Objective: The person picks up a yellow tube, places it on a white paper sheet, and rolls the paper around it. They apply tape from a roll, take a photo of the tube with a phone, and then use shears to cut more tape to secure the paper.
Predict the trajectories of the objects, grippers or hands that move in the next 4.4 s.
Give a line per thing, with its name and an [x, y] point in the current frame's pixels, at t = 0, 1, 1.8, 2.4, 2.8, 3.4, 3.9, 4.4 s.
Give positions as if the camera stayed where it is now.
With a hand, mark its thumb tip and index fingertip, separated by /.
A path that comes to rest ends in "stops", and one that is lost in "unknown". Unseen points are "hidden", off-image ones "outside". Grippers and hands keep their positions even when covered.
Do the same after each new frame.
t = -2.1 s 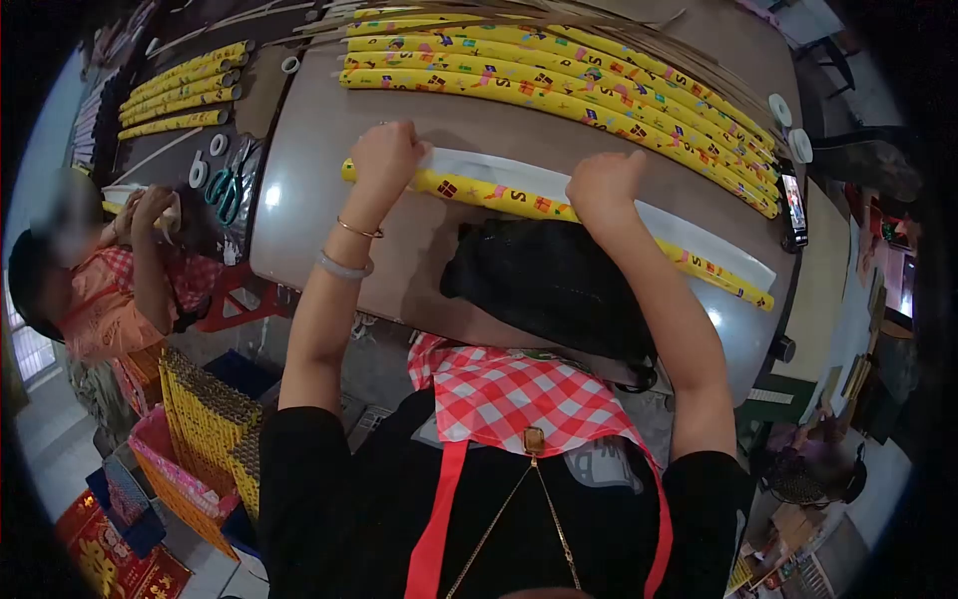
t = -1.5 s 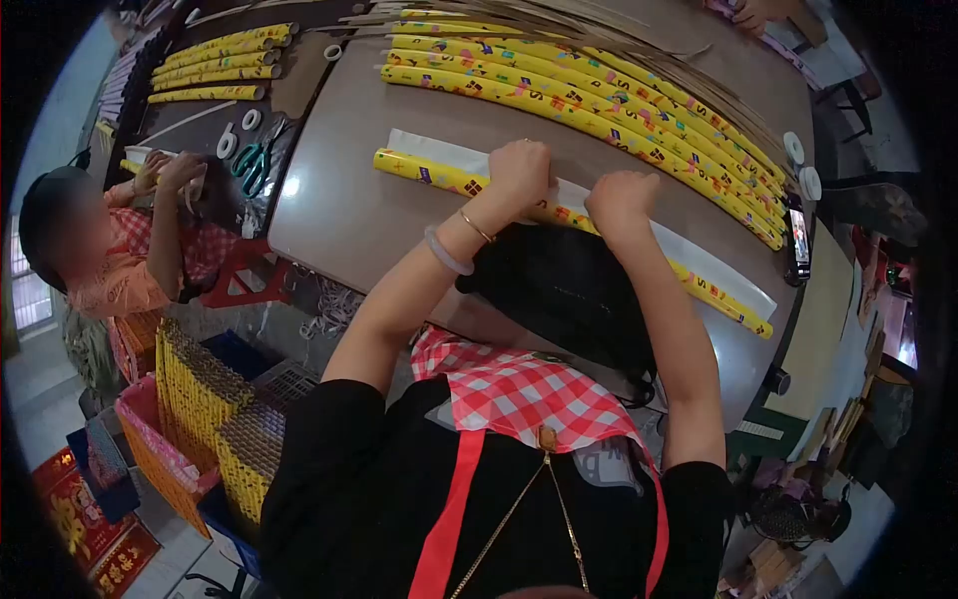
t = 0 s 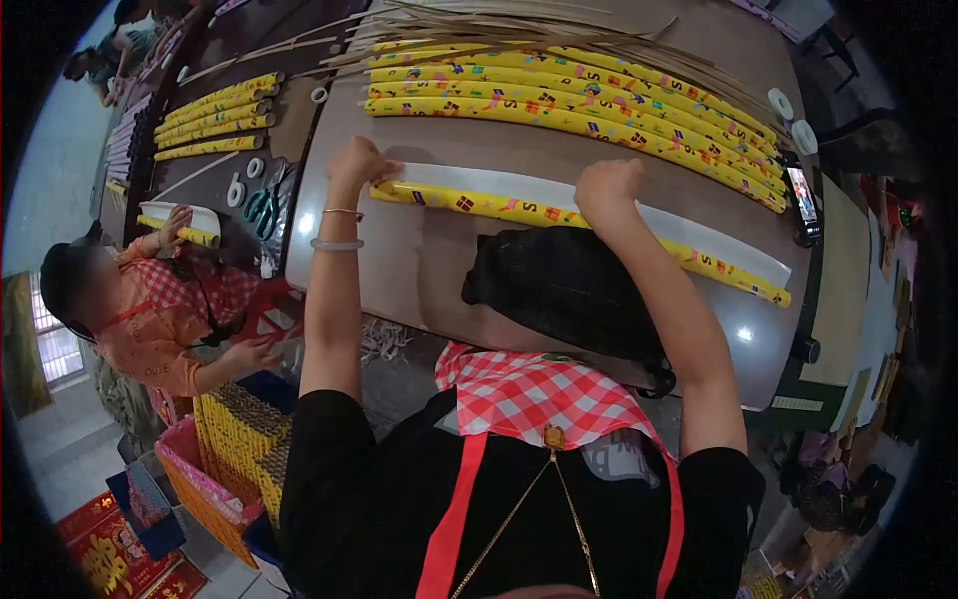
white tape roll: hidden [617, 199] [612, 198] [604, 197] [599, 195] [593, 196] [585, 197] [573, 196]
black smartphone: [804, 201] [804, 201] [804, 201] [804, 201] [802, 193] [802, 214] [809, 224] [827, 228]
left hand: [398, 169]/[376, 170] [545, 166]/[541, 160] [557, 173]/[558, 164] [561, 179]/[563, 164] [565, 187]/[562, 175] [562, 180]/[561, 178] [559, 178]/[561, 175] [555, 175]/[558, 173]
right hand: [600, 191]/[601, 195] [588, 192]/[592, 192] [597, 201]/[602, 196] [593, 196]/[613, 194] [789, 210]/[823, 197] [784, 230]/[826, 234] [796, 237]/[828, 248] [797, 240]/[812, 242]

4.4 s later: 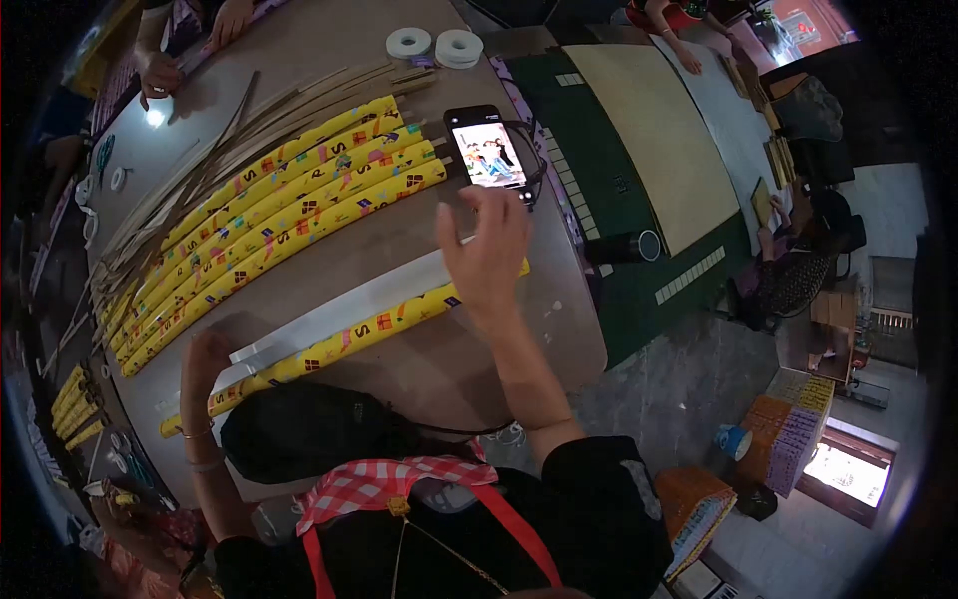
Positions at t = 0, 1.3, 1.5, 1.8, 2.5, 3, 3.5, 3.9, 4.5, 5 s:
white tape roll: [249, 352] [256, 351] [255, 350] [255, 352] [256, 352] [257, 350] [257, 346] [262, 335] [264, 330] [266, 328]
black smartphone: [486, 153] [479, 154] [479, 153] [480, 152] [480, 153] [480, 153] [482, 153] [483, 156] [472, 129] [469, 127]
right hand: [447, 215]/[469, 197] [470, 205]/[509, 153] [470, 203]/[520, 150] [471, 204]/[526, 149] [470, 203]/[527, 148] [471, 202]/[527, 148] [471, 203]/[531, 150] [477, 219]/[550, 161] [472, 191]/[539, 140] [277, 365]/[267, 316]

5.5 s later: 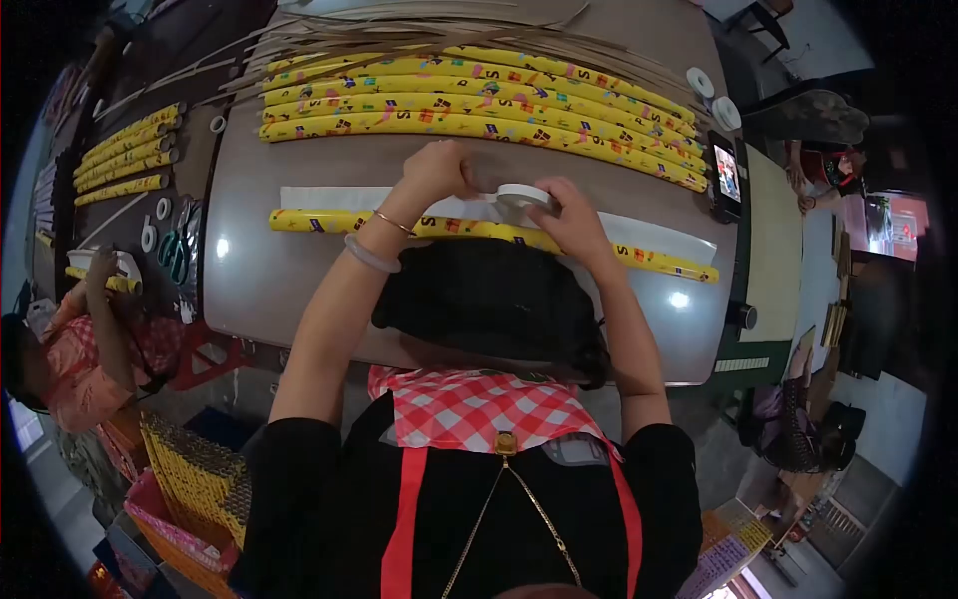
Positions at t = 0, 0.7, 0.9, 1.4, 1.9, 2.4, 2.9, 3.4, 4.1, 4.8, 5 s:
white tape roll: [522, 198] [642, 225] [652, 227] [645, 230] [635, 229] [632, 228] [628, 227] stops
left hand: [467, 196]/[461, 183] [466, 198]/[460, 184] [467, 197]/[458, 182] [467, 197]/[458, 182] [466, 196]/[456, 179] [465, 196]/[457, 181] [466, 197]/[458, 180] [463, 195]/[462, 180] [462, 209]/[496, 206] [533, 208]/[556, 212] [514, 208]/[542, 213]
right hand: [529, 212]/[535, 191] [628, 229]/[636, 225] [638, 226]/[640, 225] [630, 226]/[643, 229] [625, 224]/[642, 227] [623, 222]/[642, 225] [621, 222]/[640, 225] stops

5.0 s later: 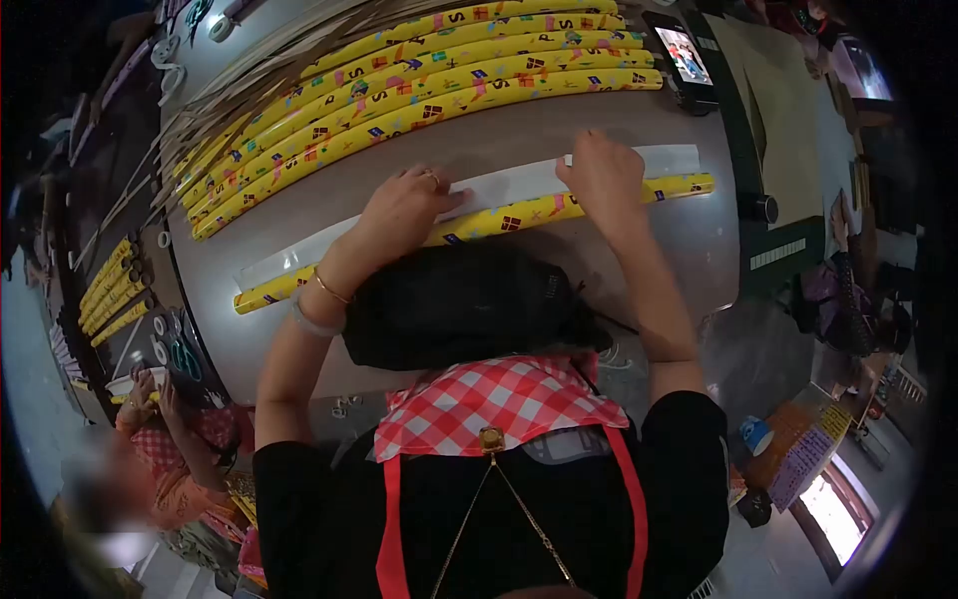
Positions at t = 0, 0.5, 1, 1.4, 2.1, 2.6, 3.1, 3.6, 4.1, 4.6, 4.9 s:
white tape roll: [570, 160] [569, 162] hidden hidden [604, 158] [698, 153] [702, 151] [699, 148] [694, 148] stops
left hand: [430, 204]/[466, 195] [472, 179]/[488, 162] [546, 147]/[540, 141] [539, 156]/[539, 146] [543, 162]/[539, 143] [542, 164]/[538, 147] [546, 167]/[539, 152] [543, 164]/[538, 145] stops
right hand: [569, 162]/[580, 158] [566, 161]/[583, 153] [573, 164]/[579, 155] [575, 164]/[580, 156] [603, 177]/[618, 154] [679, 154]/[705, 159] [683, 153]/[714, 151] [679, 153]/[714, 145] [678, 153]/[710, 145] [676, 151]/[706, 143] [676, 151]/[702, 144]

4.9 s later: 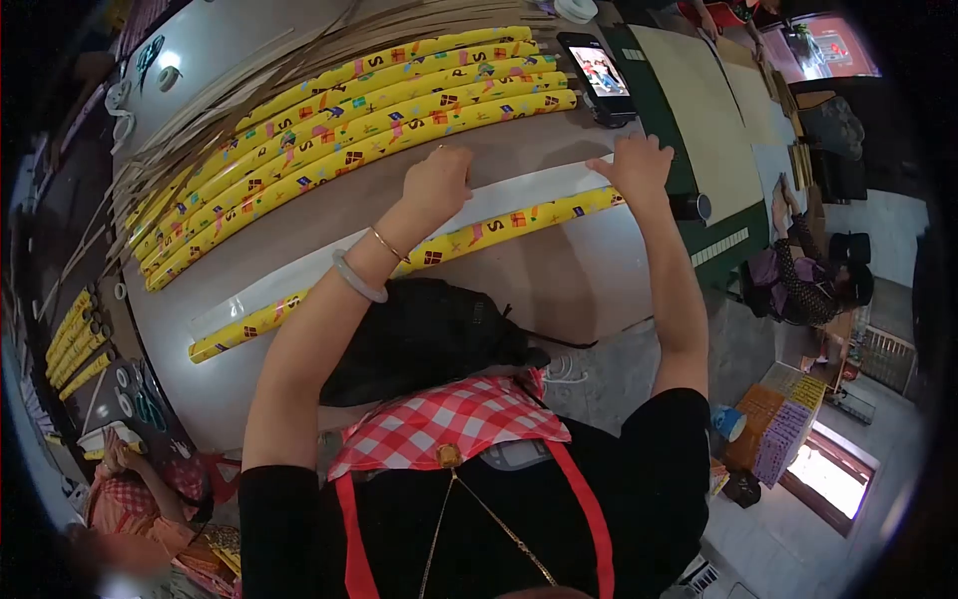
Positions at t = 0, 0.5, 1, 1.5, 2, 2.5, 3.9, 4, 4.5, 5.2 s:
white tape roll: [608, 160] [602, 157] [597, 154] [611, 156] [624, 158] [633, 155] [622, 157] [621, 158] [619, 157] [627, 150]
left hand: [466, 196]/[461, 175] [463, 196]/[495, 190] [402, 228]/[435, 215] [568, 176]/[584, 169] [566, 181]/[580, 175] [565, 181]/[581, 175] [570, 181]/[587, 174] [573, 179]/[590, 172] [581, 182]/[593, 174] [296, 392]/[292, 380]
right hand: [595, 166]/[621, 155] [593, 164]/[620, 153] [594, 163]/[617, 152] [594, 163]/[617, 151] [617, 168]/[632, 163] [631, 165]/[651, 151] [629, 162]/[644, 155] [630, 163]/[644, 155] [633, 159]/[642, 153] [625, 161]/[645, 150]

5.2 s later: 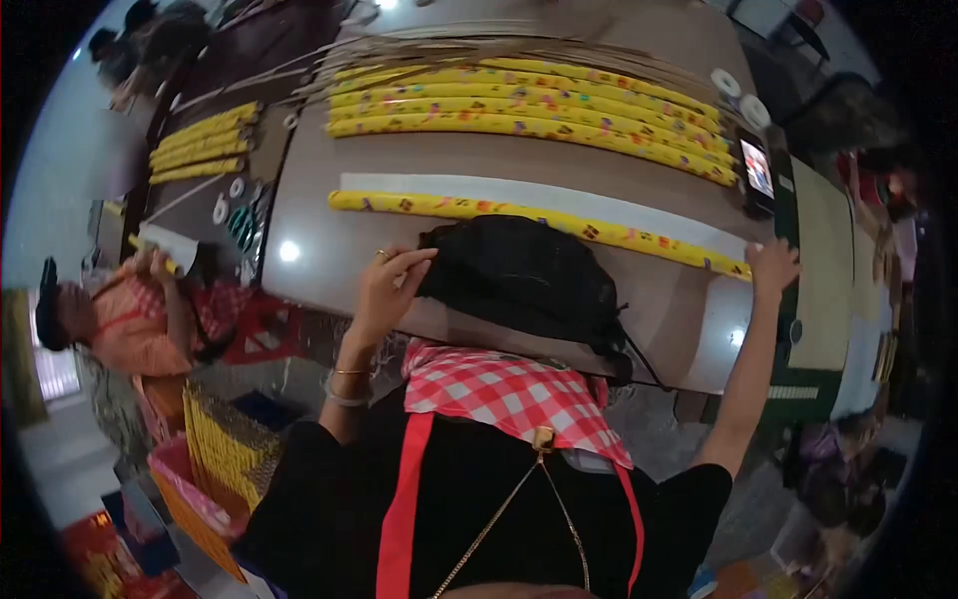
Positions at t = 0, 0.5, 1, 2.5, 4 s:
white tape roll: [756, 250] hidden hidden [788, 310] [790, 260]
teal-handled shears: [244, 220] [244, 220] [249, 211] [670, 411] [762, 344]
left hand: [427, 262]/[433, 249] [352, 288]/[350, 278] [258, 220]/[233, 219] [675, 399]/[675, 396] [783, 264]/[769, 247]
right hand: [753, 248]/[771, 247] [747, 243]/[771, 232] [751, 244]/[773, 235] [669, 439]/[661, 392] [760, 348]/[762, 349]

